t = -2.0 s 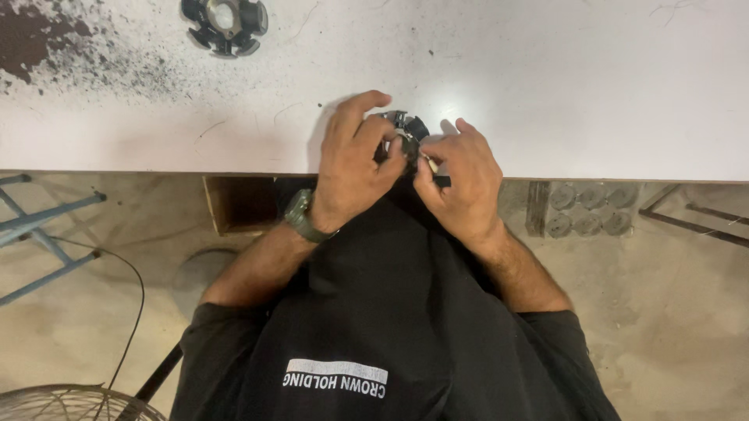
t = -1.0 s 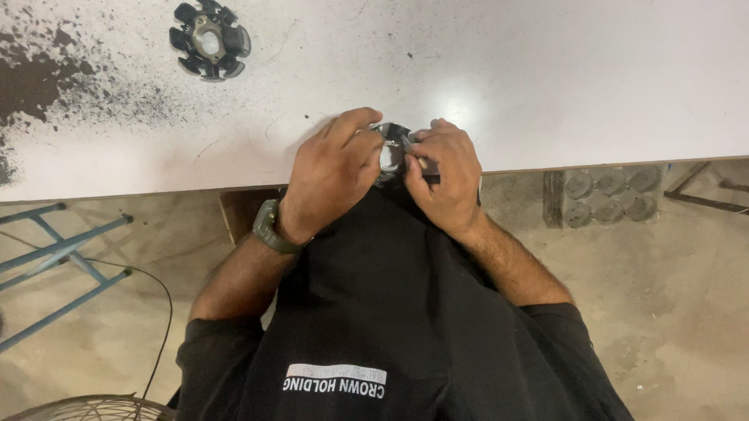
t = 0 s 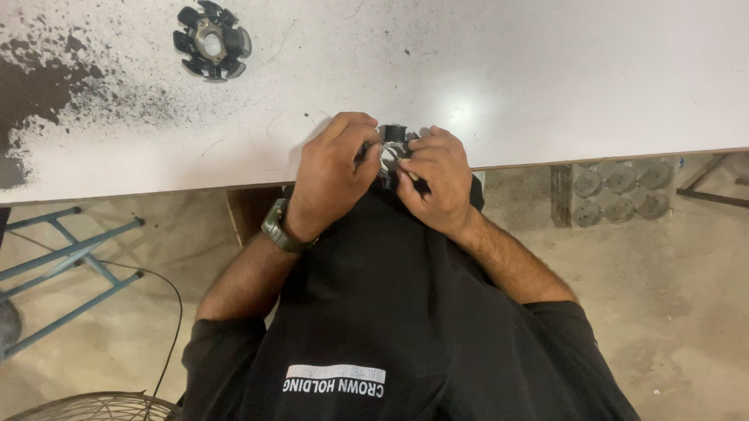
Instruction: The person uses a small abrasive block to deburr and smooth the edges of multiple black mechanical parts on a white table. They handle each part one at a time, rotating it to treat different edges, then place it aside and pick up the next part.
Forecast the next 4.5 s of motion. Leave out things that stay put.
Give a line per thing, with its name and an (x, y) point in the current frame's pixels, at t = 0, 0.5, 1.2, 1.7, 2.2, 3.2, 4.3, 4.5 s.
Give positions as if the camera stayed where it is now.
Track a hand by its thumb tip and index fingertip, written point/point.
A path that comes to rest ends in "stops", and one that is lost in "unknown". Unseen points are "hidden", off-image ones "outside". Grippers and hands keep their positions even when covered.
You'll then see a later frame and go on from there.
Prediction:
small blade with taped grip: (407, 172) (408, 173) (402, 163) (518, 66) (409, 129) (379, 145) (377, 145) (388, 147)
black toothed stator ring: (392, 153) (392, 154) (393, 151) (498, 65) (575, 24) stops
black toothed stator ring: (212, 43) (212, 43) (212, 43) (227, 36) (338, 132) (345, 138) (351, 137) (346, 140)
left hand: (375, 145)/(373, 137) (372, 156)/(369, 150) (377, 160)/(375, 151) (276, 66)/outside (373, 152)/(312, 92) (350, 140)/(346, 133) (356, 137)/(349, 138) (346, 135)/(341, 113)
right hand: (401, 168)/(406, 163) (402, 167)/(407, 164) (401, 163)/(404, 159) (512, 70)/(522, 59) (413, 139)/(421, 128) (374, 145)/(372, 133) (375, 143)/(370, 135) (381, 142)/(379, 133)

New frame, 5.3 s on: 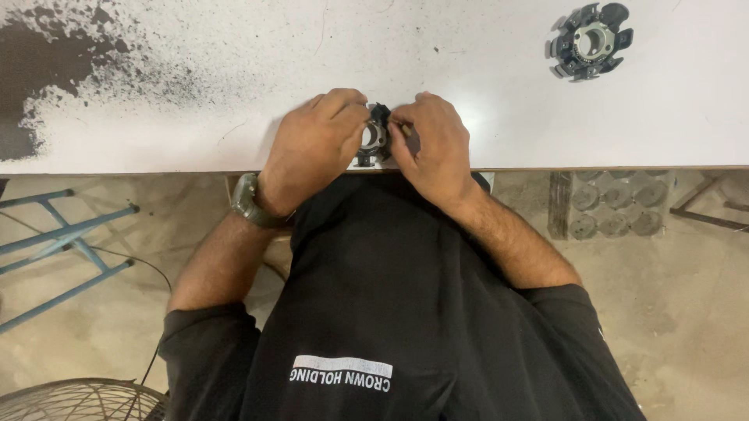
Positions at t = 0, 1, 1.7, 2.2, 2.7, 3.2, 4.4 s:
small blade with taped grip: (405, 130) hidden (577, 91) (521, 109) (418, 131) (416, 147) (418, 144)
black toothed stator ring: (370, 136) (379, 136) (559, 93) (571, 80) stops
black toothed stator ring: hidden hidden outside (387, 130) (379, 128) (388, 130) (392, 127)
left hand: (359, 126)/(363, 115) (363, 148)/(363, 134) (334, 35)/outside (387, 179)/(393, 93) (342, 146)/(337, 138) (385, 134)/(384, 116) (391, 131)/(385, 127)
right hand: (393, 128)/(397, 120) (392, 138)/(393, 135) (571, 88)/(584, 81) (519, 118)/(532, 110) (411, 131)/(415, 123) (411, 145)/(416, 134) (411, 140)/(413, 134)

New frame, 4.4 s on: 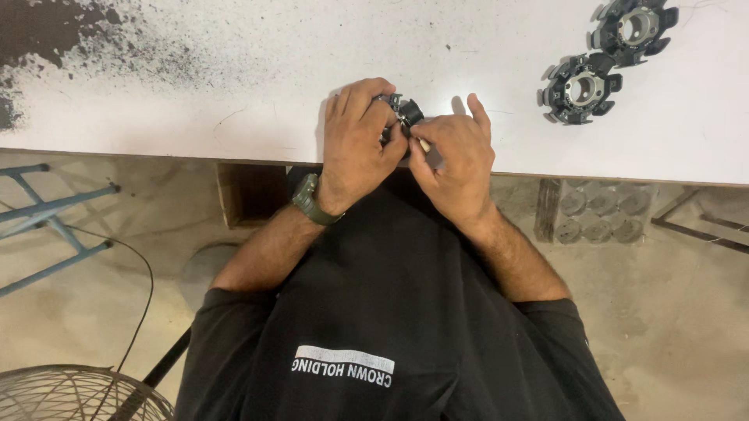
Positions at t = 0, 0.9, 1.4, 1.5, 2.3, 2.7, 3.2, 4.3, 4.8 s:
small blade with taped grip: (421, 143) (422, 133) (410, 141) (412, 139) (415, 147) (414, 139) (425, 135) (648, 146) (651, 107)
black toothed stator ring: (396, 123) (388, 125) (394, 131) (396, 131) (400, 130) (399, 129) (402, 128) (654, 26) outside
left hand: (394, 127)/(388, 123) (380, 126)/(384, 114) (382, 120)/(382, 111) (382, 120)/(380, 112) (380, 127)/(377, 123) (381, 128)/(377, 123) (376, 116)/(363, 96) (656, 68)/outside (403, 143)/(414, 96)
right hand: (414, 138)/(417, 132) (416, 130)/(419, 123) (406, 141)/(410, 131) (405, 137)/(409, 128) (406, 141)/(411, 134) (404, 136)/(410, 128) (427, 131)/(435, 124) (645, 147)/(667, 150) (636, 113)/(642, 111)

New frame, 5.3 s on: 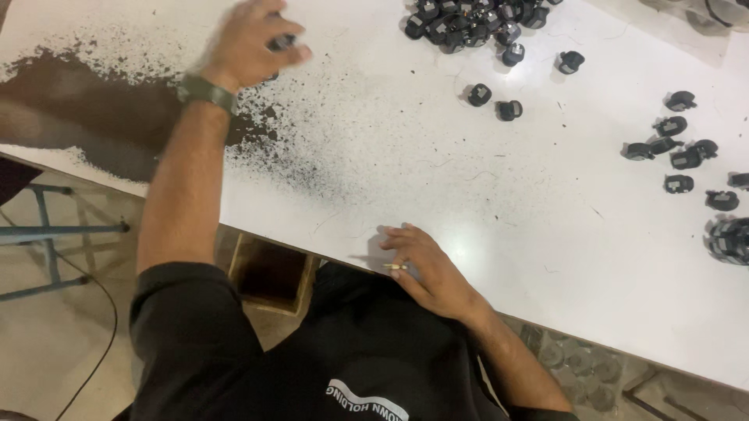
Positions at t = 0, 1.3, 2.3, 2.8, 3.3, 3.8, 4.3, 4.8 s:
small blade with taped grip: (396, 267) (470, 250) (471, 288) (454, 302) (452, 303) (449, 305) (449, 296) (464, 255)
small black bobbin: hidden (530, 318) (522, 301) (516, 297) (523, 297) (509, 292) (517, 302) (536, 309)
left hand: (327, 56)/(316, 20) (432, 269)/(451, 252) (441, 283)/(439, 273) (439, 280)/(439, 278) (443, 278)/(441, 276) (436, 276)/(437, 274) (435, 274)/(437, 271) (431, 272)/(450, 254)
right hand: (401, 267)/(401, 261) (449, 282)/(461, 260) (458, 295)/(467, 289) (447, 290)/(456, 289) (445, 293)/(454, 291) (442, 291)/(448, 294) (446, 287)/(448, 286) (442, 281)/(454, 262)

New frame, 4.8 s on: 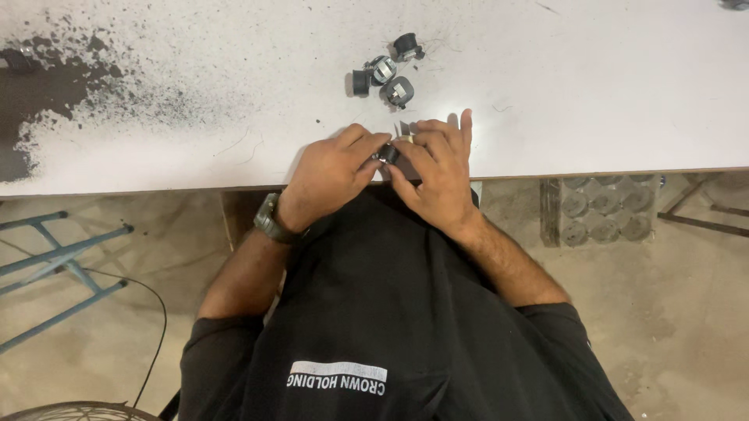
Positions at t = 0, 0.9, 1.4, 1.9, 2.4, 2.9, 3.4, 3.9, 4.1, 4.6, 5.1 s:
small blade with taped grip: (406, 132) (405, 143) (413, 138) (417, 189) (489, 126) (422, 135) (429, 153) (418, 189) stops
small black bobbin: (387, 153) (396, 162) (394, 159) (403, 165) (524, 65) stops
small black bobbin: (398, 91) (398, 91) (398, 91) (398, 91) (398, 91) (407, 162) (394, 160) stops
left hand: (374, 164)/(385, 136) (378, 169)/(380, 159) (373, 163)/(370, 160) (391, 174)/(385, 171) (412, 104)/(379, 98) (399, 174)/(406, 151) (386, 172)/(383, 167) (387, 175)/(388, 170) (390, 173)/(386, 175) (389, 169)/(387, 166) (388, 169)/(387, 167)
right hand: (393, 169)/(396, 143) (388, 178)/(397, 157) (397, 174)/(405, 152) (408, 183)/(412, 179) (480, 136)/(483, 127) (414, 172)/(417, 146) (411, 177)/(413, 163) (409, 180)/(409, 176) stops

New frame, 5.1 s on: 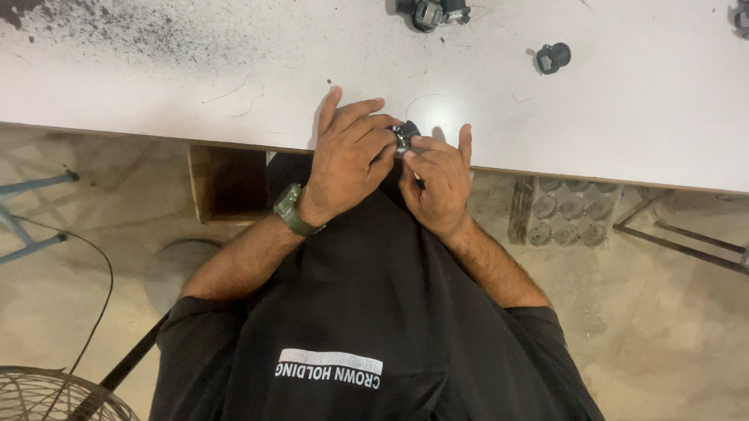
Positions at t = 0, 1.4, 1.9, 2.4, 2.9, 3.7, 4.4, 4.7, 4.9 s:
small blade with taped grip: (417, 174) (418, 122) (415, 122) (410, 121) (411, 166) (489, 119) (415, 108) (427, 118) (427, 119)
small black bobbin: (405, 134) (395, 139) (395, 139) (395, 140) (400, 147) (532, 52) stops
small black bobbin: (405, 5) (405, 5) (405, 5) (405, 5) (405, 5) (405, 5) (404, 130) stops
left hand: (391, 147)/(390, 144) (371, 163)/(372, 134) (369, 145)/(372, 142) (375, 142)/(377, 134) (381, 150)/(375, 146) (401, 48)/outside (381, 140)/(387, 128) (378, 144)/(379, 140) (387, 149)/(392, 133)
right hand: (411, 156)/(408, 159) (392, 155)/(407, 135) (388, 154)/(405, 135) (388, 156)/(402, 134) (402, 168)/(410, 161) (475, 129)/(482, 119) (394, 149)/(405, 119) (398, 148)/(415, 132) (400, 146)/(418, 132)

